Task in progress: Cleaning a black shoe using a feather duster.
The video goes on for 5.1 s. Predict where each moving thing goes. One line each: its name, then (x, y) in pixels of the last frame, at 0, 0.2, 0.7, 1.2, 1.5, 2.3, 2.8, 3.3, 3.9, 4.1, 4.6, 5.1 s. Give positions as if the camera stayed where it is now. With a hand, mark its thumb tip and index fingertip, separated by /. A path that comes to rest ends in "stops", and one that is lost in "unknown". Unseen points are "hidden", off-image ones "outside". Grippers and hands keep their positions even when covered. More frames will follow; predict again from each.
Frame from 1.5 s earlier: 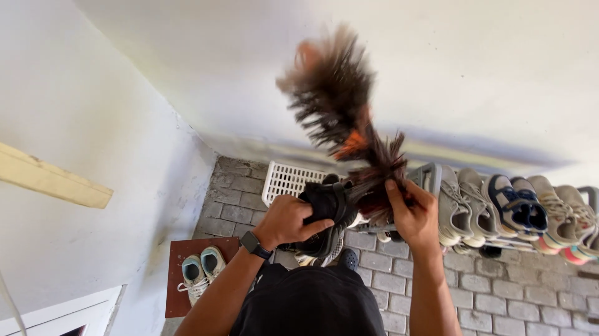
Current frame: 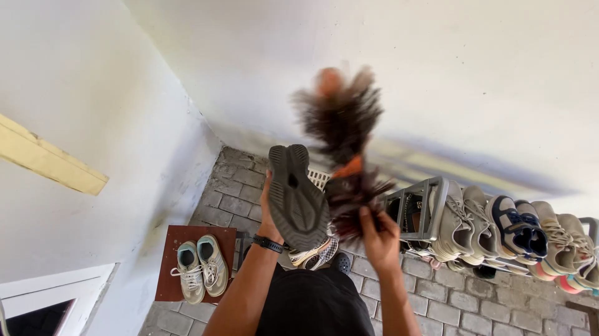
brown and orange feather duster: (347, 154) (312, 154) (334, 148) (336, 157) (333, 153) (316, 142) (313, 172) (312, 171) (302, 155) (345, 138) (342, 142) (308, 173)
black shoe: (296, 198) (286, 203) (303, 199) (278, 171) (280, 173) (280, 172) (248, 160) (250, 167) (243, 166) (258, 161) (274, 156) (291, 149)
left hand: (272, 174)/(298, 175) (274, 177)/(298, 178) (266, 177)/(288, 181) (274, 172)/(271, 192) (284, 180)/(286, 187) (290, 193)/(287, 200) (261, 180)/(261, 187) (263, 181)/(263, 187) (255, 173)/(261, 184) (260, 173)/(266, 182) (278, 174)/(277, 183) (288, 174)/(286, 170)
right hand: (362, 212)/(354, 209) (336, 206)/(332, 203) (346, 204)/(340, 209) (360, 203)/(360, 206) (357, 200)/(355, 203) (341, 197)/(341, 203) (350, 210)/(348, 216) (357, 201)/(359, 201) (343, 203)/(338, 201) (356, 194)/(352, 196) (356, 201)/(353, 208) (346, 213)/(344, 215)

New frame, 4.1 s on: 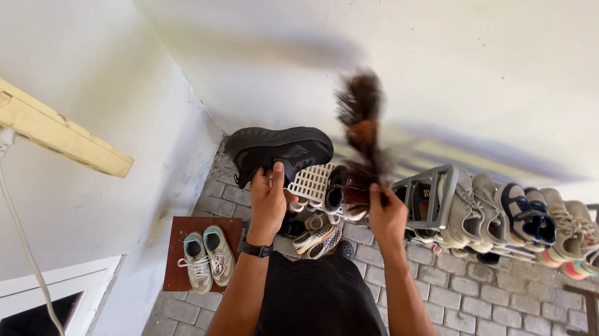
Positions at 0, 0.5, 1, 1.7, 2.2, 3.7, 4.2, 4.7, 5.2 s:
brown and orange feather duster: (364, 133) (361, 138) (324, 168) (338, 164) (413, 126) (316, 177) (327, 172) (307, 187) (298, 128)
black shoe: (278, 153) (294, 149) (311, 142) (304, 150) (304, 150) hidden (272, 179) (296, 152) (325, 120)
left hand: (281, 166)/(284, 175) (298, 167)/(295, 176) (308, 168)/(305, 163) (289, 157)/(299, 165) (297, 165)/(313, 179) (308, 193)/(310, 194) (295, 197)/(292, 193) (298, 201)/(299, 198) (323, 168)/(325, 165)
right hand: (373, 190)/(368, 192) (374, 198)/(369, 205) (362, 209)/(358, 211) (377, 202)/(375, 201) (400, 184)/(392, 186) (366, 207)/(365, 207) (373, 199)/(376, 206) (356, 212)/(353, 213) (364, 172)/(363, 174)

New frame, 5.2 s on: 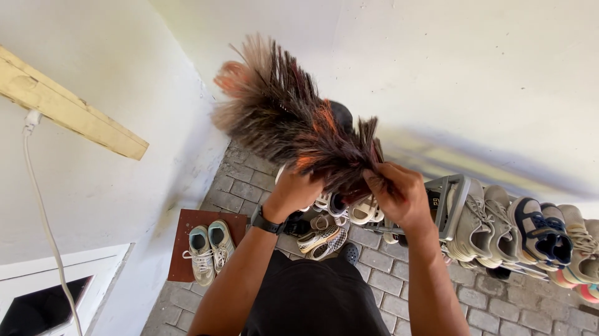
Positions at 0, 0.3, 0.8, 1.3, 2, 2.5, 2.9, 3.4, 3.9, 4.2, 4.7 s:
brown and orange feather duster: (304, 126) (347, 147) (354, 120) (334, 123) (322, 124) (313, 138) (347, 181) (293, 172) (364, 131) (314, 167) (305, 148)
black shoe: (332, 119) (286, 116) (299, 130) (306, 136) (315, 161) (331, 195) (270, 154) (308, 147) (300, 148) (322, 152) (321, 156)
left hand: (328, 168)/(330, 166) (314, 153)/(322, 148) (322, 159)/(320, 154) (334, 168)/(329, 168) (333, 175)/(334, 169) (312, 173)/(298, 200) (222, 148)/(246, 161) (283, 150)/(289, 158) (286, 155)/(292, 173) (283, 158)/(293, 175) (316, 175)/(317, 186)
right hand: (369, 174)/(369, 176) (387, 187)/(385, 188) (388, 171)/(384, 172) (392, 168)/(392, 175) (381, 168)/(386, 174) (372, 175)/(374, 178) (388, 214)/(384, 218) (346, 200)/(346, 199) (372, 185)/(369, 185) (362, 197)/(360, 198) (348, 190)/(350, 190)

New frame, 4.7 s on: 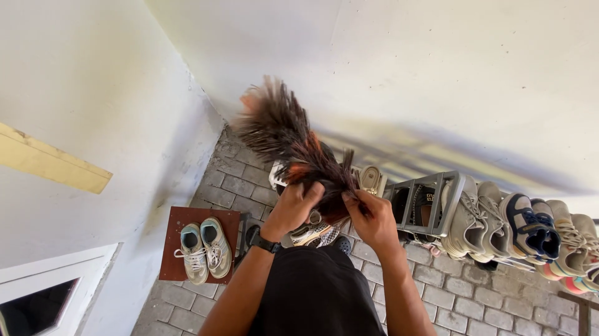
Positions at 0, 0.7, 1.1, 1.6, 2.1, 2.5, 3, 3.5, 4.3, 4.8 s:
brown and orange feather duster: (301, 153) (300, 166) (307, 176) (250, 176) (246, 172) (268, 169) (262, 182) (225, 179) (290, 144) (281, 160)
black shoe: (318, 161) (313, 171) (296, 169) (276, 166) (256, 206) (238, 181) (269, 185) (257, 176) (288, 190) (279, 136)
left hand: (313, 182)/(314, 192) (321, 203)/(322, 193) (296, 191)/(295, 187) (288, 204)/(291, 199) (262, 200)/(261, 188) (267, 192)/(252, 171) (251, 193)/(248, 179) (266, 211)/(269, 204) (297, 205)/(285, 186) (298, 183)/(290, 167)
right hand: (346, 197)/(348, 196) (349, 201)/(350, 200) (359, 200)/(359, 196) (313, 198)/(313, 195) (301, 205)/(301, 209) (295, 222)/(294, 236) (312, 214)/(314, 219) (295, 202)/(295, 203) (339, 182)/(344, 184) (352, 177)/(355, 181)

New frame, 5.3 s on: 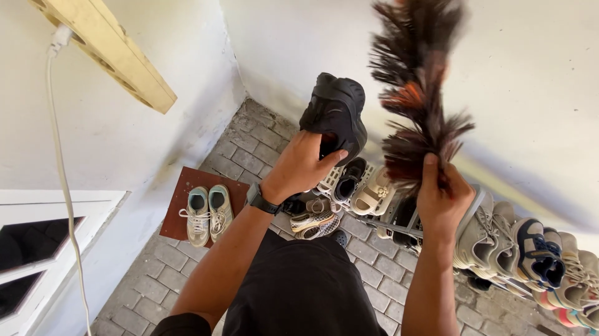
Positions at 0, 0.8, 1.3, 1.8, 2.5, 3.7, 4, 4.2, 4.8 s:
brown and orange feather duster: (417, 93) (341, 123) (324, 134) (349, 153) (318, 149) (316, 154) (313, 163) (374, 123) (338, 160)
black shoe: (335, 117) (353, 128) (343, 125) (340, 131) (336, 139) (288, 155) (320, 161) (311, 150) (294, 130)
left hand: (345, 154)/(335, 134) (351, 172)/(348, 155) (338, 176)/(337, 165) (327, 174)/(324, 166) (327, 189)/(332, 180) (310, 172)/(304, 153) (307, 174)/(307, 160) (309, 173)/(305, 154) (306, 155)/(300, 146)
right hand: (427, 159)/(424, 163) (391, 174)/(393, 181) (381, 183)/(381, 180) (398, 195)/(400, 195) (371, 188)/(372, 183) (365, 192)/(365, 194) (368, 196)/(369, 198) (387, 182)/(384, 188) (390, 199)/(391, 203)

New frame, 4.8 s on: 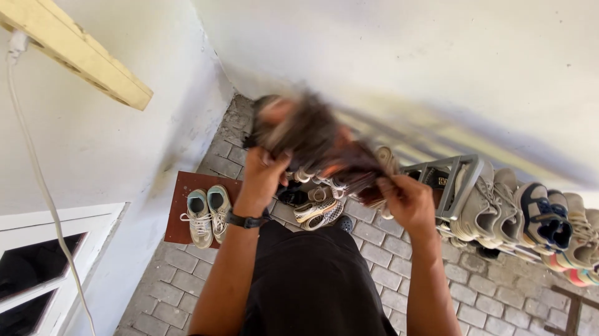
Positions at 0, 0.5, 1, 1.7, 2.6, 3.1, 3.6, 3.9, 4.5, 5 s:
brown and orange feather duster: (326, 151) (295, 137) (367, 120) (289, 114) (432, 100) (554, 106) (391, 111) (455, 102) (393, 108) (485, 100)
black shoe: (276, 126) (319, 134) (261, 122) (264, 94) (360, 55) (415, 59) (378, 105) (374, 105) (341, 109) (334, 103)
left hand: (290, 150)/(284, 141) (314, 173)/(316, 162) (259, 135)/(256, 145) (249, 119)/(248, 131) (364, 102)/(357, 68) (401, 110)/(380, 116) (385, 140)/(383, 143) (383, 147)/(378, 141) (352, 142)/(341, 121) (323, 126)/(314, 119)
right hand: (382, 183)/(384, 187) (350, 180)/(352, 179) (388, 172)/(391, 172) (322, 173)/(325, 176) (433, 171)/(427, 173) (495, 178)/(481, 176) (449, 181)/(438, 180) (443, 172)/(432, 176) (406, 174)/(401, 178) (447, 159)/(430, 163)

